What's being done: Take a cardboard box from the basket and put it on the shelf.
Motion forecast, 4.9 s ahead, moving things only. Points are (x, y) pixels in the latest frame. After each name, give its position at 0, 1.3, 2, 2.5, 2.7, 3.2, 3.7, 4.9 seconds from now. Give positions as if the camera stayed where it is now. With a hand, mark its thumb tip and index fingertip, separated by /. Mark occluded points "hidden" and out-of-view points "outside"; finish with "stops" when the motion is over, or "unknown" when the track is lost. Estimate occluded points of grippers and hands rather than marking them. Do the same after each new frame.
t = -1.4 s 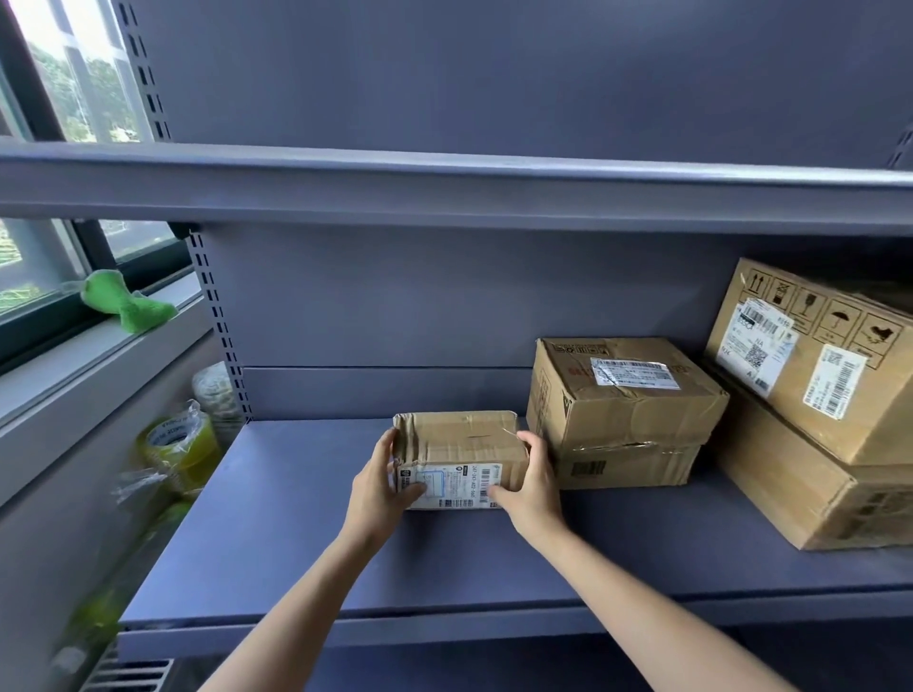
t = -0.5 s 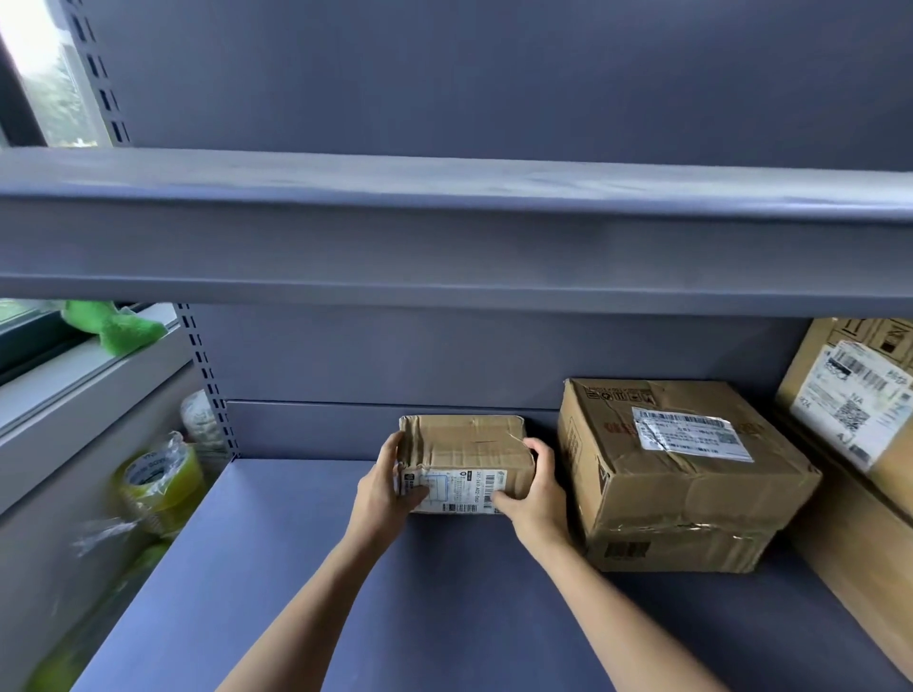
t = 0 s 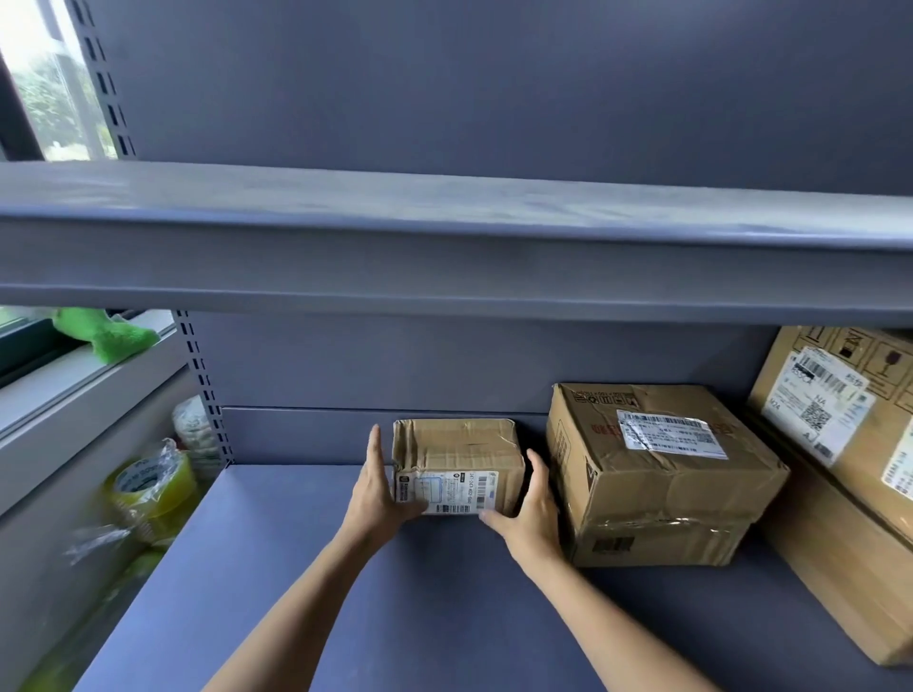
small cardboard box with white label: (455, 467) (467, 486) stops
left hand: (423, 503)/(376, 428) outside outside outside outside outside outside outside
right hand: (480, 513)/(525, 450) outside outside outside outside outside outside outside

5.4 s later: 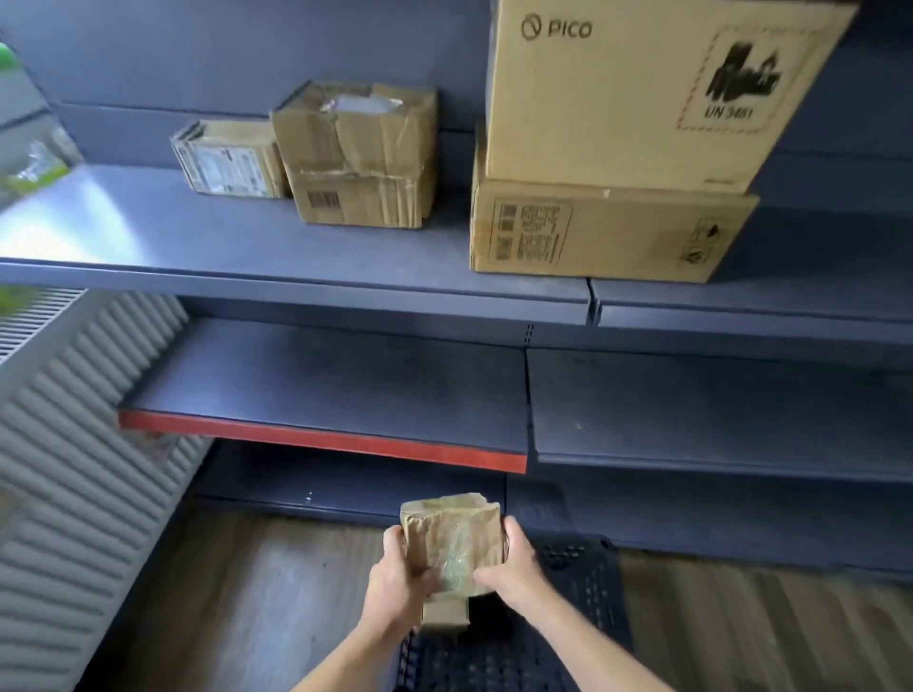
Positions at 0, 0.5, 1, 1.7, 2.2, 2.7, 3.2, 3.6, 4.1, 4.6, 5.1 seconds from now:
crumpled cardboard box with clear tape: (452, 544) (343, 430) (210, 314) (114, 88) (211, 39) (208, 63) (212, 85) (207, 83) (175, 89) (218, 119) (264, 167)
left hand: (433, 580)/(413, 541) (322, 475)/(291, 428) (186, 360)/(116, 307) (60, 155)/outside outside (136, 161)/(5, 12) (100, 128)/(51, 53) (89, 124)/(42, 48) (34, 124)/(0, 56) (38, 85)/(24, 8) (180, 210)/(120, 150)
right hand: (476, 581)/(502, 520) (368, 459)/(403, 389) (243, 331)/(268, 273) (161, 97)/(189, 58) (275, 53)/(298, 28) (334, 102)/(335, 110) (328, 122)/(316, 133) (330, 116)/(317, 132) (298, 132)/(339, 5) (311, 119)/(324, 63) (351, 187)/(399, 128)

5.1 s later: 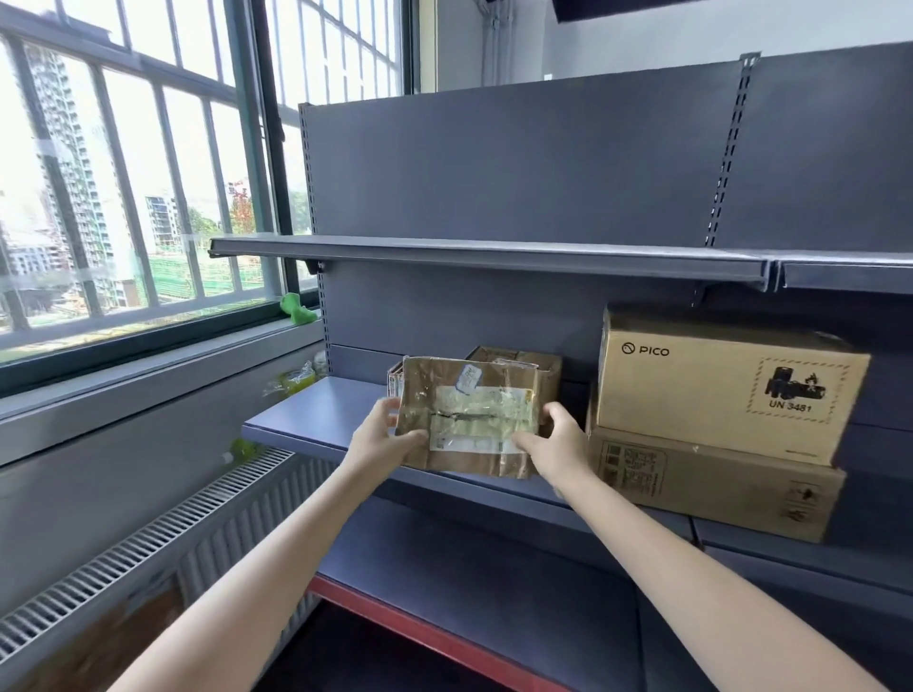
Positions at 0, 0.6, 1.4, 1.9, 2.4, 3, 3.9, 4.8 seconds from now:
crumpled cardboard box with clear tape: (468, 417) (478, 487) (336, 436) (338, 420) (421, 327) (499, 325) (512, 341) (509, 343)
left hand: (423, 435)/(402, 401) (424, 507)/(428, 476) (290, 443)/(295, 424) (298, 424)/(303, 412) (386, 325)/(390, 316) (465, 310)/(469, 303) (485, 325)/(481, 323) (482, 324)/(480, 329)
right hand: (512, 432)/(542, 400) (514, 502)/(529, 484) (356, 447)/(365, 436) (362, 427)/(371, 420) (448, 328)/(457, 320) (525, 313)/(539, 304) (537, 325)/(541, 327) (531, 323)/(549, 330)

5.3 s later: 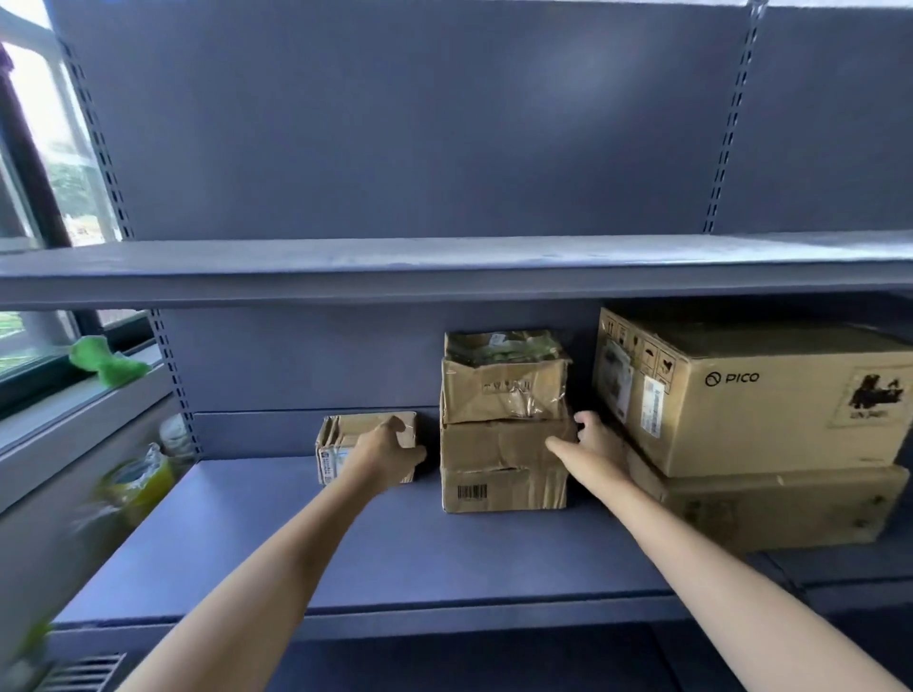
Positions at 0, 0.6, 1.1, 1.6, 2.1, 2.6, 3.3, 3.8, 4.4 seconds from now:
left hand: (419, 448)/(402, 427) outside/(386, 689) outside outside outside outside outside outside outside
right hand: (547, 438)/(573, 418) outside outside outside outside outside outside outside outside

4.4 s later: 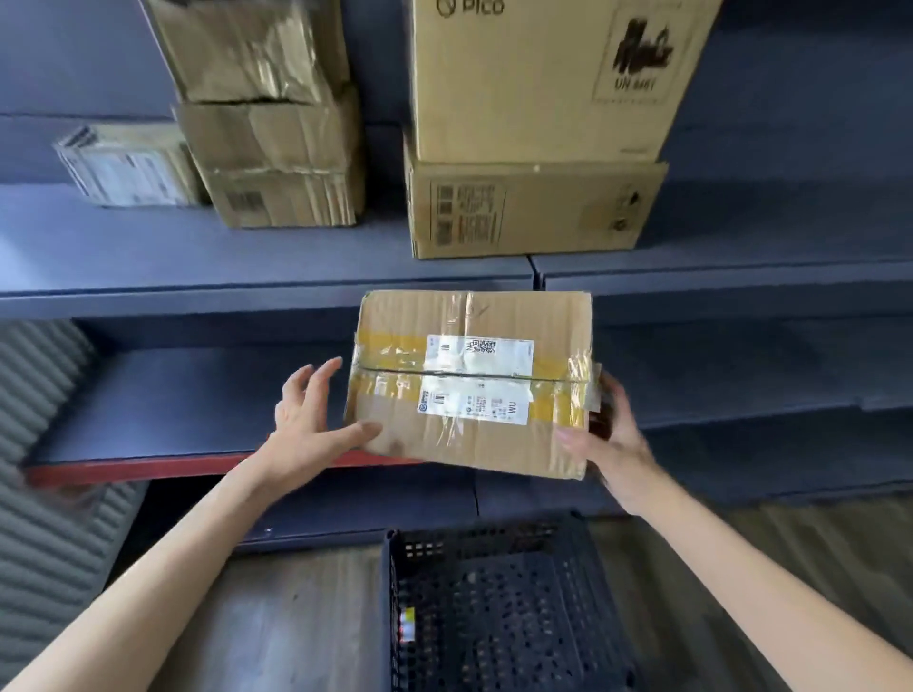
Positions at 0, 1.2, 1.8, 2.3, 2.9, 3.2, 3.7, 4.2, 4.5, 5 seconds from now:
cardboard box with yellow tape: (475, 380) (197, 283) (79, 261) outside outside outside outside outside outside outside
left hand: (377, 424)/(344, 353) (75, 402)/(10, 312) outside outside outside outside outside outside outside outside
right hand: (542, 439)/(580, 369) (342, 330)/(336, 250) (188, 304)/(220, 245) outside/(107, 288) (45, 314)/(116, 274) (53, 286)/(117, 244) outside outside outside outside/(20, 162)

